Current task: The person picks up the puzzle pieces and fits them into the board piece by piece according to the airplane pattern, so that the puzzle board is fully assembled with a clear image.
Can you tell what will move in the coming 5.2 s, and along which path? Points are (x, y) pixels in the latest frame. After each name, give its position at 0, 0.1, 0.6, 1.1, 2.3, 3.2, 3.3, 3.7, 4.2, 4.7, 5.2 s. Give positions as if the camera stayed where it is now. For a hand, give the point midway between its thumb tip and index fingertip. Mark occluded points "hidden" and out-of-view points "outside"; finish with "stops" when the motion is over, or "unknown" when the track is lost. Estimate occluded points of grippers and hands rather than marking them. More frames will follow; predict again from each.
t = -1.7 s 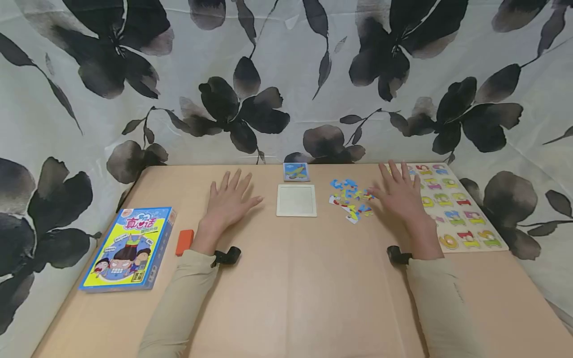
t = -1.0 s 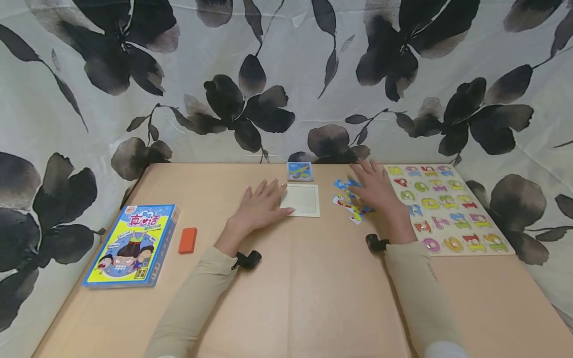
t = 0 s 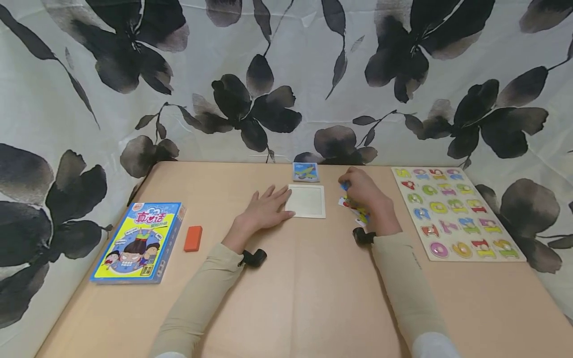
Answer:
blue corner puzzle piece: (346, 185) (346, 185) (344, 187) (313, 194) (294, 192) stops
blue edge puzzle piece: (360, 186) (360, 186) (360, 186) (360, 186) (360, 186) (360, 186) (360, 186) (360, 185) (360, 185) (357, 186) (341, 184)
right hand: (346, 186) (346, 186) (345, 183) (315, 188) (299, 192) (307, 189) (315, 186) (349, 183) (361, 185) (359, 183) (342, 179)

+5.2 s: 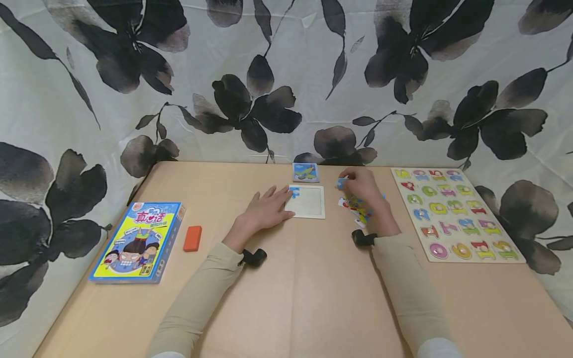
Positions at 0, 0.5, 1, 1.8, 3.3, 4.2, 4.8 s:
blue edge puzzle piece: (341, 184) (321, 189) (303, 191) (300, 190) (306, 190) stops
right hand: (341, 179) (324, 184) (305, 186) (304, 188) (312, 191) (379, 193) (381, 191)

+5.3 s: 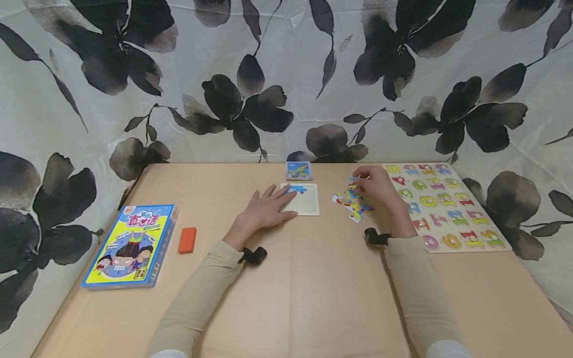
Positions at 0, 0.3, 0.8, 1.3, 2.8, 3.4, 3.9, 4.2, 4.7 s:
blue puzzle piece with airplane tail: (355, 185) (337, 185) (311, 190) stops
blue and yellow puzzle piece: (352, 195) (352, 195) (352, 195) (352, 195) hidden (349, 193) (345, 190) (340, 186) (312, 191)
right hand: (352, 180) (334, 180) (310, 184) (307, 186) (317, 183) (349, 192) (347, 192) (340, 187) (313, 186)

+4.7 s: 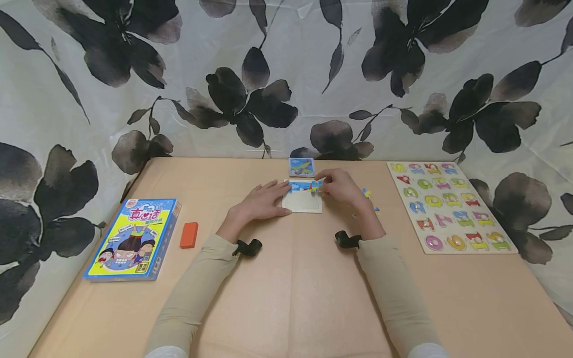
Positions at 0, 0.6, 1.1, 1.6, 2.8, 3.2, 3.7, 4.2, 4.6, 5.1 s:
blue and yellow puzzle piece: (316, 188) (295, 195) stops
yellow and blue airplane body puzzle piece: (366, 193) (366, 193) (366, 193) (366, 193) (366, 193) (366, 193) (366, 193) (367, 194) (365, 192) (333, 188)
right hand: (317, 184) (299, 194) (295, 194) (295, 195) (298, 194) (316, 190) (360, 190) (365, 195) (362, 195) (331, 187)

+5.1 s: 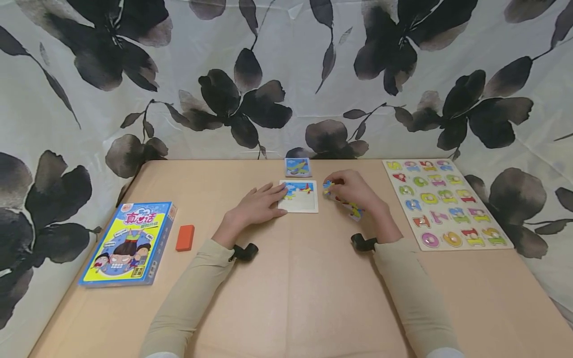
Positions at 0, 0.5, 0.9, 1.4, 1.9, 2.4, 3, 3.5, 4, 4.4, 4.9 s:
yellow and blue airplane body puzzle piece: (328, 188) (304, 194) (298, 196) stops
blue puzzle piece with yellow tip: (368, 208) (368, 208) (368, 208) (368, 208) (368, 208) (368, 208) (368, 208) (368, 208) (368, 208) (369, 209) (347, 196)
right hand: (326, 187) (303, 188) (297, 192) (296, 194) (299, 197) (302, 198) (320, 196) (361, 204) (368, 212) (370, 208) (350, 191)

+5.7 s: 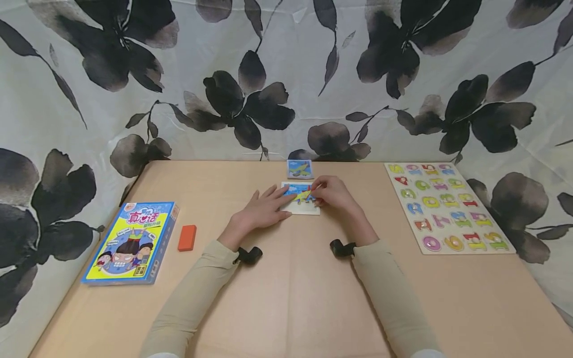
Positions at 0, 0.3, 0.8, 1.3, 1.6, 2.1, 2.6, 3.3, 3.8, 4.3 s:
white multicolored corner puzzle piece: (339, 198) (339, 198) (339, 198) (339, 198) (339, 198) (339, 198) (339, 198) (336, 195) (321, 197) hidden
right hand: (310, 192) (309, 193) (310, 193) (312, 196) (313, 196) (314, 193) (335, 191) (335, 196) (319, 196) (297, 202)

